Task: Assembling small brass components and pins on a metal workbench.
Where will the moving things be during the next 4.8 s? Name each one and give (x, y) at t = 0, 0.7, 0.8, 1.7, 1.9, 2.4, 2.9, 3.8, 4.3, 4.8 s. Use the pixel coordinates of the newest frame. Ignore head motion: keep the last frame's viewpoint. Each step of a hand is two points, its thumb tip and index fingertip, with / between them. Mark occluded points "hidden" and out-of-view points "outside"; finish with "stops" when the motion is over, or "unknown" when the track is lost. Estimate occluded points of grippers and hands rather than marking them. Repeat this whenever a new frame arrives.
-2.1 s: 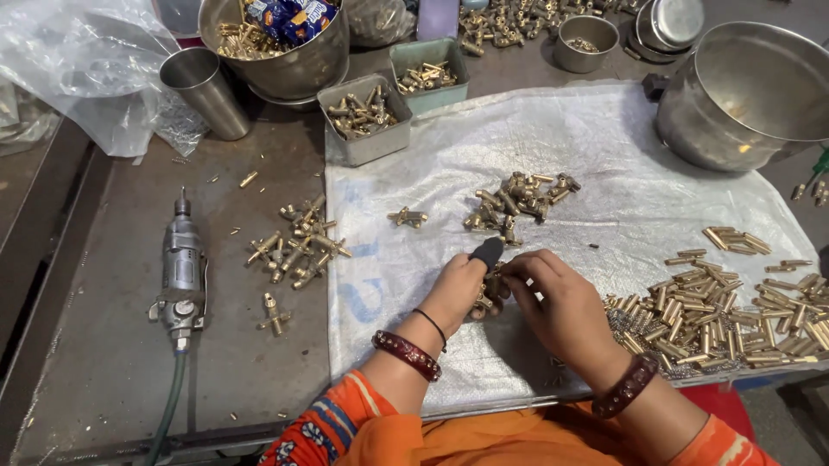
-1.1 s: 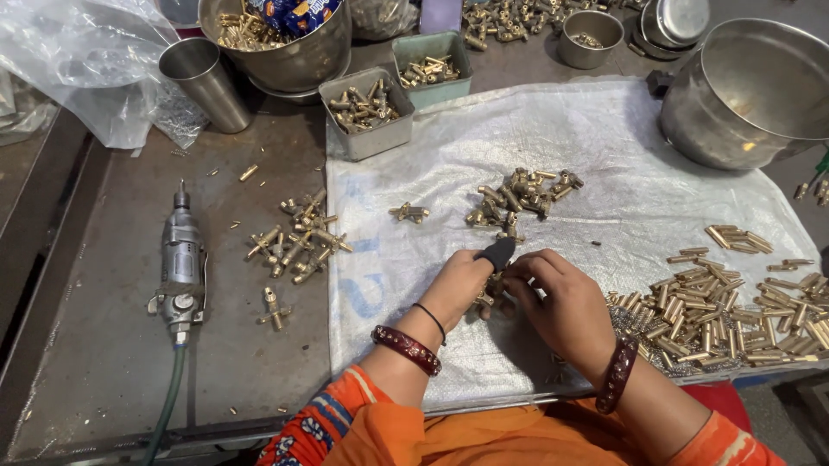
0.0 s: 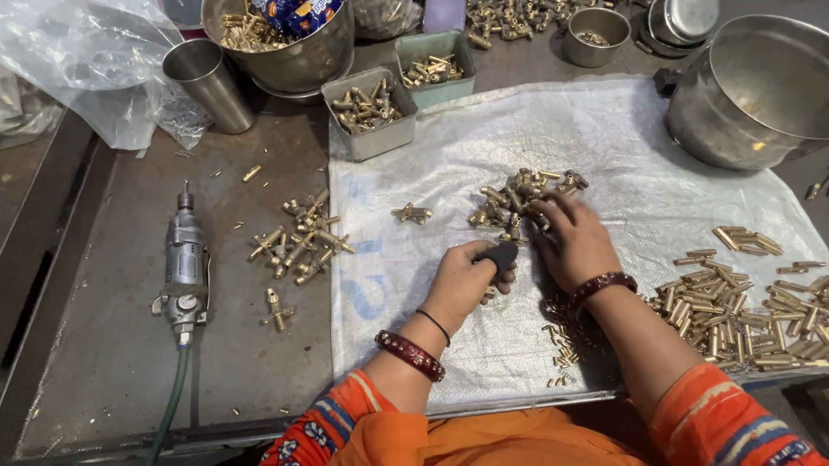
cross-shaped brass valve: hidden (505, 243) (506, 267) (488, 246) (492, 245) (510, 266) (506, 264) (506, 269) (509, 266) (511, 277)
left hand: (499, 259)/(512, 263) (507, 282)/(507, 231) (509, 286)/(514, 250) (491, 262)/(493, 242) (492, 266)/(502, 245) (507, 286)/(525, 267) (505, 283)/(519, 264) (508, 289)/(511, 265) (510, 286)/(510, 262) (516, 289)/(515, 258)
right hand: (538, 235)/(536, 203) (534, 251)/(524, 240) (526, 261)/(519, 247) (528, 270)/(527, 256) (535, 264)/(527, 251) (544, 257)/(542, 237) (536, 266)/(534, 242) (532, 274)/(526, 264) (536, 269)/(535, 271) (530, 276)/(529, 260)

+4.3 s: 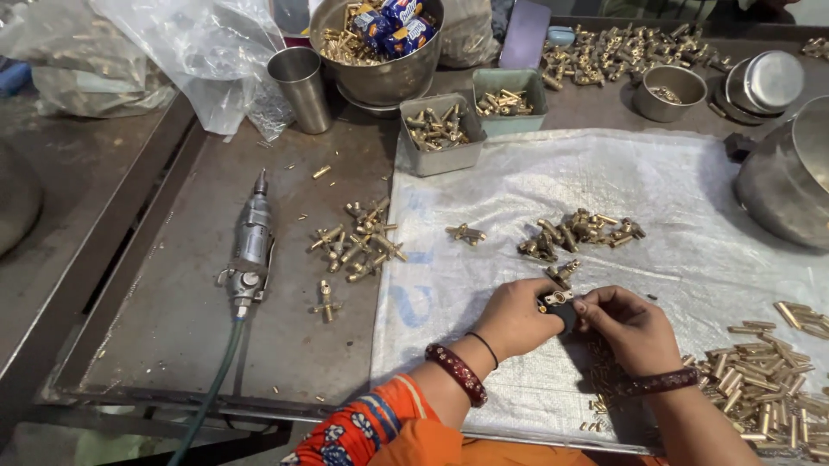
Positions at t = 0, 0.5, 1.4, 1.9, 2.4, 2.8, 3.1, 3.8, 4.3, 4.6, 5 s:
cross-shaped brass valve: (557, 299) (560, 310) (536, 283) (409, 203) (475, 239) (559, 284) (531, 263) (487, 248) (533, 276) (594, 288) (563, 303)
cross-shaped brass valve: (465, 234) (465, 234) (465, 234) (465, 234) (465, 234) (465, 234) (465, 234) (448, 219) stops
left hand: (558, 319)/(559, 295) (564, 323)/(566, 293) (543, 274)/(550, 272) (419, 218)/(408, 195) (492, 253)/(488, 232) (565, 304)/(568, 281) (524, 289)/(524, 257) (492, 266)/(486, 245) (538, 297)/(539, 270) (599, 314)/(611, 298) (570, 321)/(581, 307)
right hand: (584, 308)/(582, 309) (580, 312)/(582, 297) (671, 283)/(670, 272) (654, 287)/(654, 277) (627, 293)/(628, 282) (624, 297)/(625, 287) (625, 297)/(626, 287) (564, 341)/(562, 320) (605, 378)/(592, 349) (666, 342)/(666, 321) (736, 330)/(742, 314)

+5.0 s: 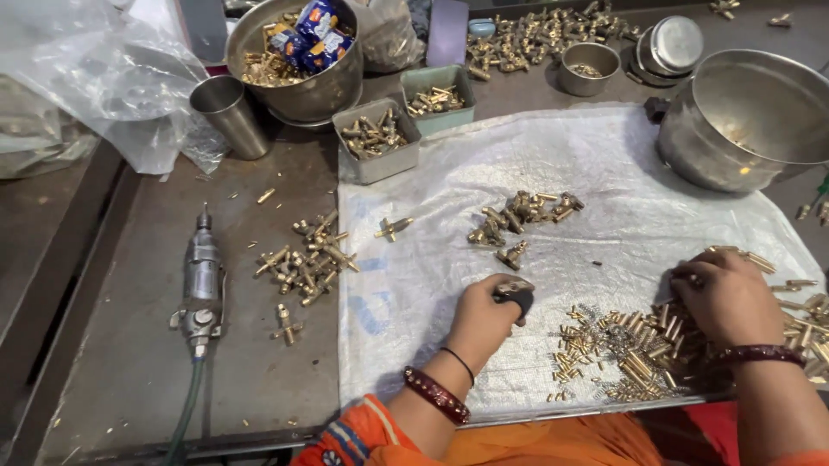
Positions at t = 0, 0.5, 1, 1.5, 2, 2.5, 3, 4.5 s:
cross-shaped brass valve: (513, 287) (530, 308) (540, 313) (517, 314) (511, 301) (518, 302) (519, 314) hidden
cross-shaped brass valve: (512, 255) (512, 255) (512, 255) (512, 255) (512, 255) (512, 255) (512, 255) (489, 273)
left hand: (521, 304)/(530, 288) (534, 328)/(538, 301) (539, 336)/(548, 321) (535, 302)/(544, 312) (511, 269)/(529, 303) (508, 275)/(527, 296) (515, 278)/(533, 300) (502, 285)/(506, 269)
right hand: (677, 284)/(680, 269) (563, 292)/(549, 277) (565, 305)/(557, 289) (601, 306)/(597, 289) (581, 316)/(579, 303) (537, 307)/(536, 288) (533, 308)/(537, 292) (518, 379)/(516, 366)

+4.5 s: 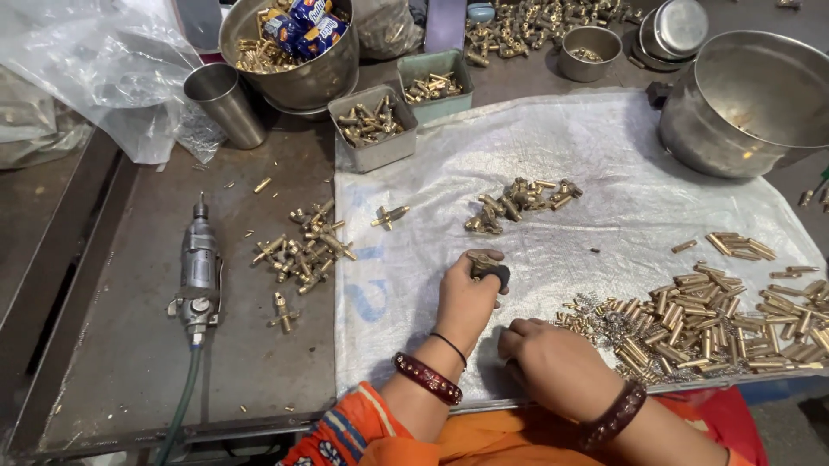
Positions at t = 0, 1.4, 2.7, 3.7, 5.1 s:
cross-shaped brass valve: (483, 263) (514, 284) (530, 304) (511, 297) (499, 307)
short brass rod: (684, 246) hidden (541, 294) hidden hidden
left hand: (496, 275)/(500, 259) (526, 300)/(541, 284) (526, 328)/(541, 313) (526, 279)/(532, 294) (502, 271)/(516, 288)
right hand: (511, 369)/(510, 356) (685, 243)/(685, 230) (552, 294)/(542, 280) (571, 310)/(566, 294) (511, 302)/(515, 293)

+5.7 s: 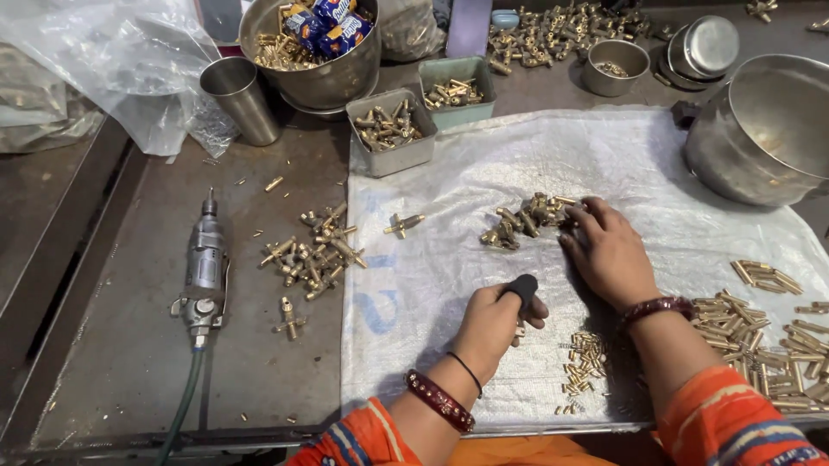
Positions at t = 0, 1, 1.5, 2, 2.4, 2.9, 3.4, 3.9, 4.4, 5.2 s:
cross-shaped brass valve: (521, 326) (513, 310) (462, 295) (410, 280) (368, 268) stops
cross-shaped brass valve: (574, 214) (533, 293) (456, 252) (498, 276) (540, 317) (535, 312) (515, 306) (518, 303) (525, 301) (518, 297)
short brass rod: hidden (580, 282) (579, 281) (579, 281) (579, 281) (579, 281) (579, 284) (578, 280) (558, 311) (478, 227)
left hand: (523, 293)/(540, 310) (535, 314)/(525, 291) (467, 253)/(462, 244) (501, 288)/(496, 259) (526, 336)/(544, 306) (526, 338)/(547, 317) (511, 325)/(518, 303) (513, 327)/(521, 307) (519, 326)/(546, 307) (513, 317)/(524, 290)
right hand: (563, 240)/(570, 212) (596, 275)/(593, 258) (563, 353)/(553, 330) (569, 328)/(566, 306) (572, 325)/(570, 309) (567, 325)/(566, 313) (597, 305)/(601, 289) (590, 293)/(585, 283) (580, 307)/(566, 300) (561, 212)/(559, 203)

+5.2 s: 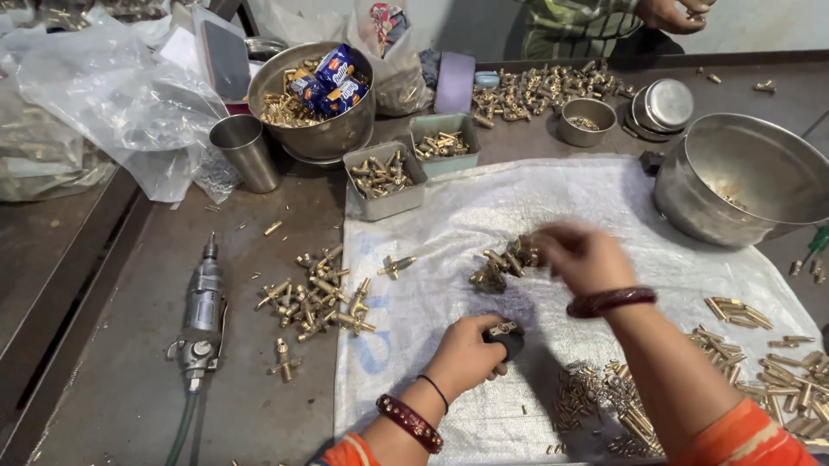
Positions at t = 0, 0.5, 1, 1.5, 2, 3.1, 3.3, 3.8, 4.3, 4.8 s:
cross-shaped brass valve: (503, 329) (505, 332) (502, 336) (512, 345) hidden (549, 380) (530, 369) (505, 349) (503, 353) (505, 358)
short brass rod: (463, 261) (420, 217) (420, 217) (420, 217) (410, 210) hidden hidden hidden hidden hidden
left hand: (499, 348)/(508, 322) (500, 352)/(514, 331) (502, 356)/(514, 344) (514, 359)/(513, 336) (505, 376)/(504, 375) (543, 400)/(544, 385) (531, 389)/(541, 371) (509, 370)/(516, 347) (504, 374)/(514, 352) (510, 376)/(516, 360)
right hand: (539, 246)/(537, 238) (568, 309)/(562, 297) (591, 353)/(591, 337) (474, 269)/(469, 254) (412, 212)/(417, 206) (637, 431)/(638, 388) (626, 436)/(616, 399) (608, 415)/(608, 387) (691, 396)/(691, 376) (652, 390)/(661, 375)

